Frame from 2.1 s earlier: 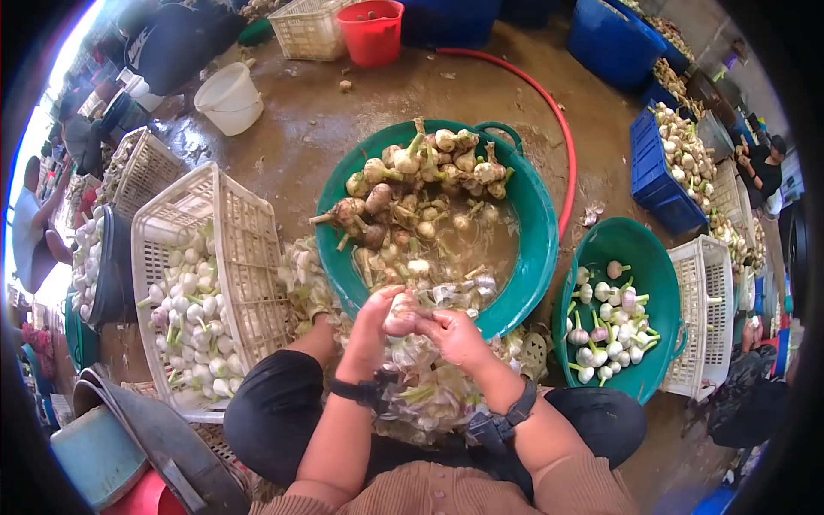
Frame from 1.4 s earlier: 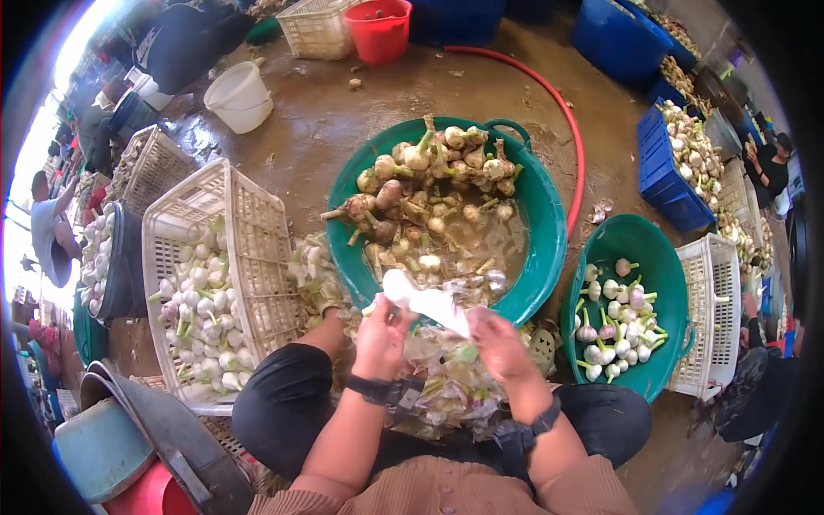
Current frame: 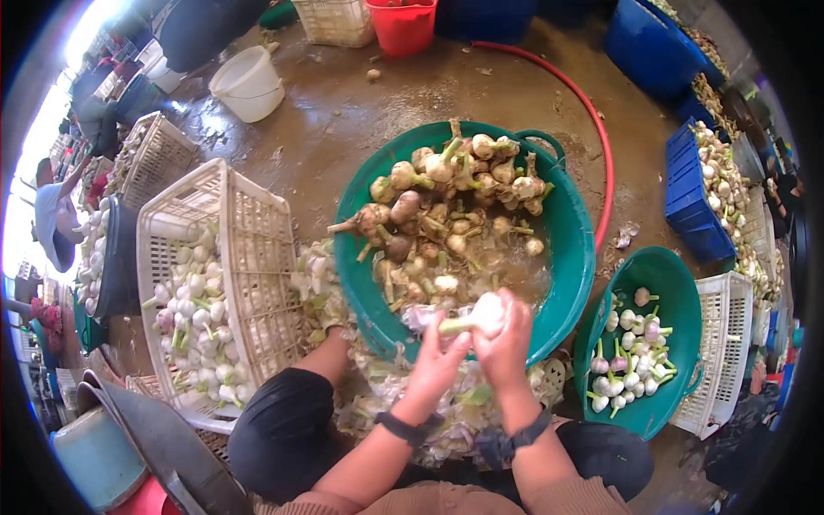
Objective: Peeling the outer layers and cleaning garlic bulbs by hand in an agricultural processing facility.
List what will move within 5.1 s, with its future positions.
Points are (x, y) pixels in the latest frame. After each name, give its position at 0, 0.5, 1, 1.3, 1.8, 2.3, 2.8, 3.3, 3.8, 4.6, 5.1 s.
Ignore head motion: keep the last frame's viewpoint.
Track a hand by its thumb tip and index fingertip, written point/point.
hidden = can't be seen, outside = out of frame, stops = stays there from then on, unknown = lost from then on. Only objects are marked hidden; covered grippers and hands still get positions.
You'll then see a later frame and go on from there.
garlic bulb: (485, 313) (432, 366) (382, 336) (521, 328) hidden hidden hidden hidden hidden hidden hidden
garlic bulb: hidden hidden hidden hidden (516, 264) (427, 343) (442, 354) (460, 350) (424, 333) (420, 327) (689, 341)
left hand: (464, 333)/(455, 319) (413, 346)/(434, 360) (339, 318)/(368, 320) (384, 322)/(389, 304) (447, 339)/(433, 316) (447, 339)/(430, 327) (449, 346)/(449, 327) (461, 359)/(466, 344) (401, 323)/(406, 336) (397, 327)/(406, 327) (452, 348)/(438, 320)
right hand: (478, 327)/(505, 294) (452, 358)/(448, 350) (481, 379)/(488, 364) (570, 300)/(522, 294) (512, 271)/(521, 262) (448, 369)/(449, 366) (466, 360)/(464, 359) (497, 343)/(484, 338) (481, 356)/(484, 338) (479, 339)/(485, 331) (536, 245)/(540, 253)

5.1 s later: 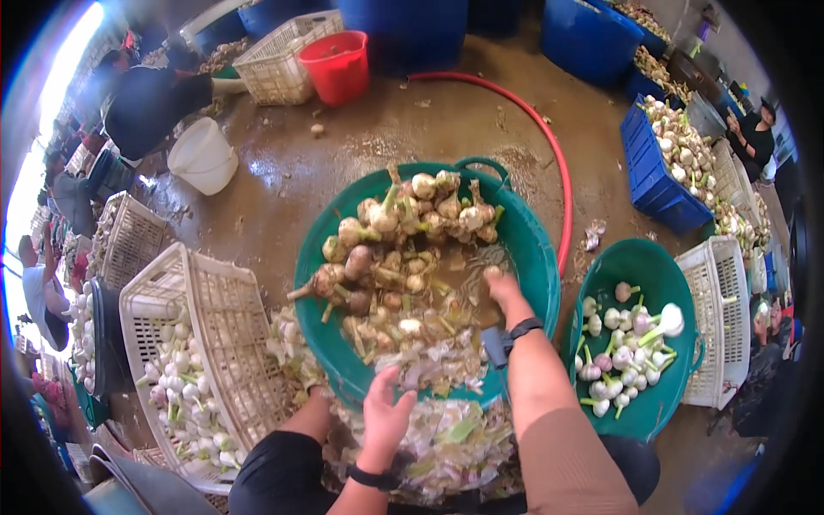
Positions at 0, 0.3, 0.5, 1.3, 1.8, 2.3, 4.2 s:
garlic bulb: (492, 273) (392, 356) (382, 370) (424, 403) (382, 381) (382, 391) hidden
left hand: (413, 393)/(394, 370) (368, 365)/(376, 358) (378, 367)/(386, 367) (421, 418)/(427, 391) (364, 383)/(378, 377) (357, 379)/(372, 379) (403, 399)/(410, 395)
right hand: (488, 271)/(496, 277) (411, 357)/(411, 358) (394, 403)/(402, 402) (427, 384)/(423, 388) (421, 428)/(413, 423) (410, 403)/(422, 371) (420, 409)/(426, 414)

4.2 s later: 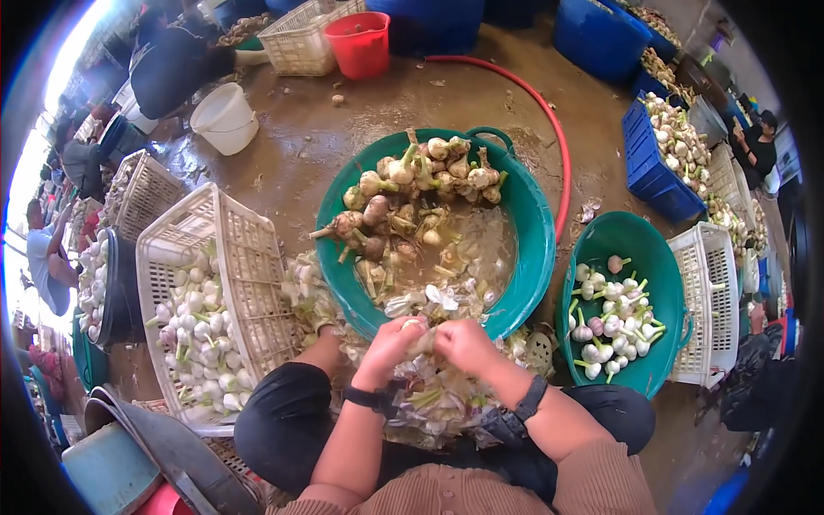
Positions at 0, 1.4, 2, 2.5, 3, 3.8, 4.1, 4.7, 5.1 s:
garlic bulb: (413, 330) (450, 301) hidden hidden hidden hidden hidden hidden hidden
garlic bulb: hidden hidden (417, 254) (401, 317) (414, 328) (389, 316) (379, 314) hidden hidden
left hand: (422, 326)/(428, 325) (376, 303)/(384, 288) (383, 297)/(383, 295) (404, 303)/(410, 300) (423, 324)/(423, 312) (361, 301)/(381, 299) (353, 299)/(369, 300) (312, 295)/(321, 288) (405, 290)/(407, 296)
right hand: (436, 339)/(440, 346) (493, 269)/(455, 277) (429, 261)/(432, 266) (416, 332)/(422, 335) (428, 315)/(428, 316) (533, 268)/(528, 281) (441, 299)/(444, 301) (457, 235)/(454, 228) (421, 308)/(428, 315)

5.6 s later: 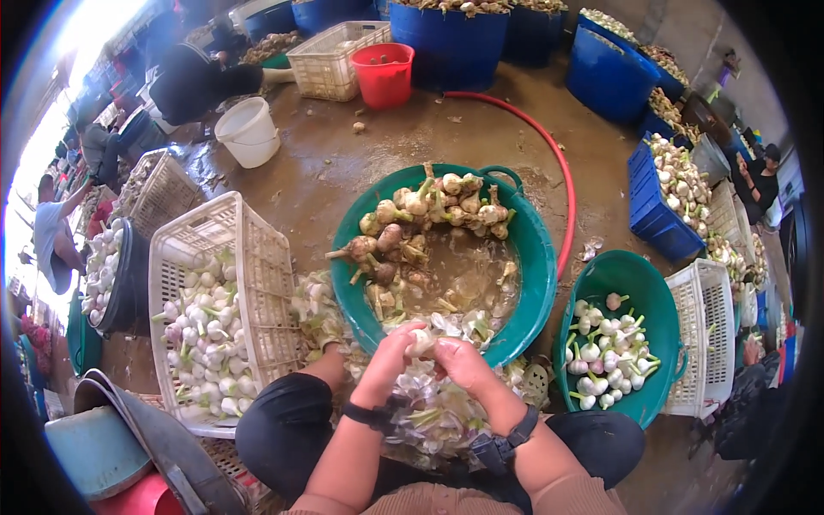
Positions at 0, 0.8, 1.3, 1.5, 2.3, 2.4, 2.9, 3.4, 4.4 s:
garlic bulb: (420, 342) (396, 325) (390, 324) (396, 326) (386, 324) (350, 323) hidden hidden hidden
garlic bulb: hidden hidden hidden hidden hidden hidden (474, 270) (417, 345) (390, 325)
left hand: (409, 331)/(424, 327) (380, 329)/(392, 328) (376, 324)/(378, 331) (380, 326)/(386, 328) (368, 324)/(378, 324) (331, 327)/(344, 321) (368, 304)/(370, 303) (409, 327)/(421, 328) (376, 328)/(380, 326)
right hand: (431, 351)/(425, 357) (484, 357)/(477, 349) (410, 338)/(410, 331) (434, 330)/(435, 326) (433, 335)/(435, 336) (444, 329)/(442, 320) (471, 281)/(464, 288) (422, 348)/(424, 357) (457, 353)/(459, 338)

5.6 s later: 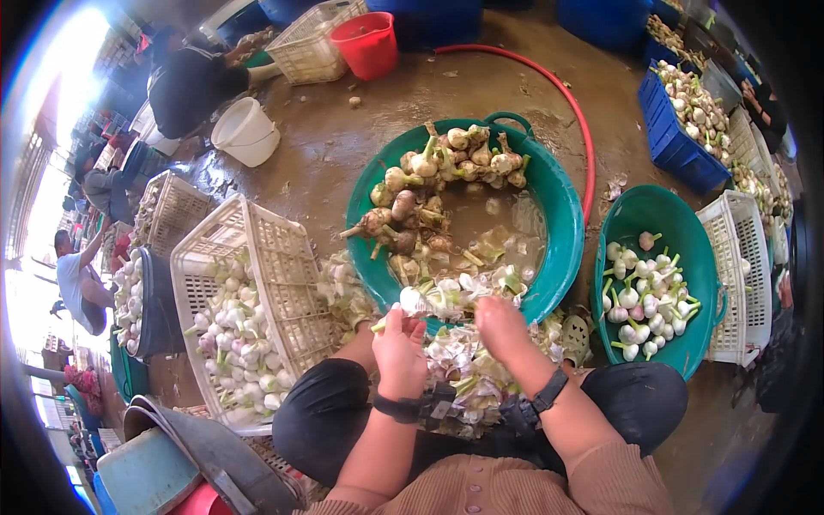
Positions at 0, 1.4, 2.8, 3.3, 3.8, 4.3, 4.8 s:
garlic bulb: hidden hidden (432, 245) (460, 244) (451, 239) (428, 216) (429, 243)
left hand: (396, 307)/(398, 310) (236, 337)/(215, 315) (439, 233)/(448, 235) (454, 255)/(454, 229) (439, 241)/(443, 218) (417, 209)/(428, 210) (440, 227)/(433, 228)
right hand: (476, 313)/(481, 309) (467, 249)/(462, 245) (438, 264)/(445, 265) (462, 246)/(458, 249) (468, 245)/(458, 245) (458, 290)/(465, 279) (442, 241)/(447, 235)

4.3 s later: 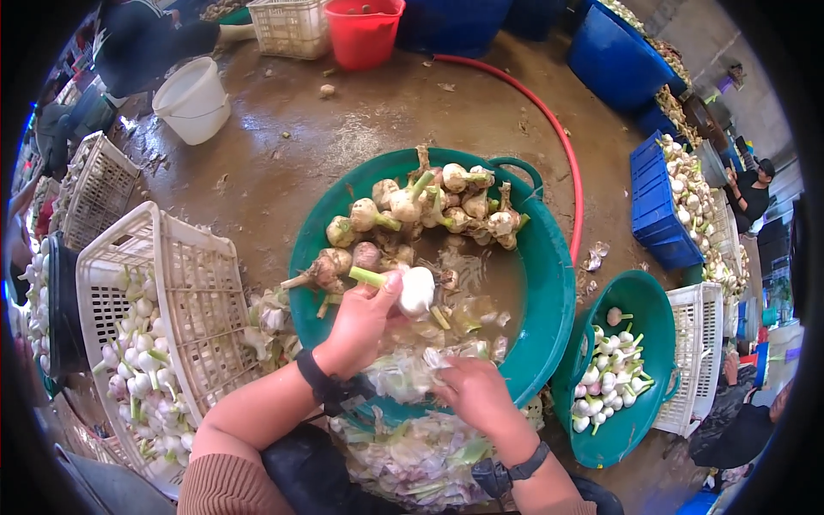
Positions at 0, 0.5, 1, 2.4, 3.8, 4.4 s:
garlic bulb: (413, 290) (414, 335) (436, 352) hidden hidden hidden
garlic bulb: hidden hidden hidden (411, 322) (384, 296) (420, 317)
left hand: (401, 280)/(412, 279) (433, 317)/(422, 316) (399, 280)/(420, 290) (412, 309)/(414, 292) (365, 276)/(380, 287) (384, 282)/(400, 314)
right hand: (435, 386)/(444, 371) (432, 335)/(440, 327) (478, 314)/(439, 326) (413, 322)/(407, 336) (460, 333)/(479, 334) (473, 305)/(434, 309)

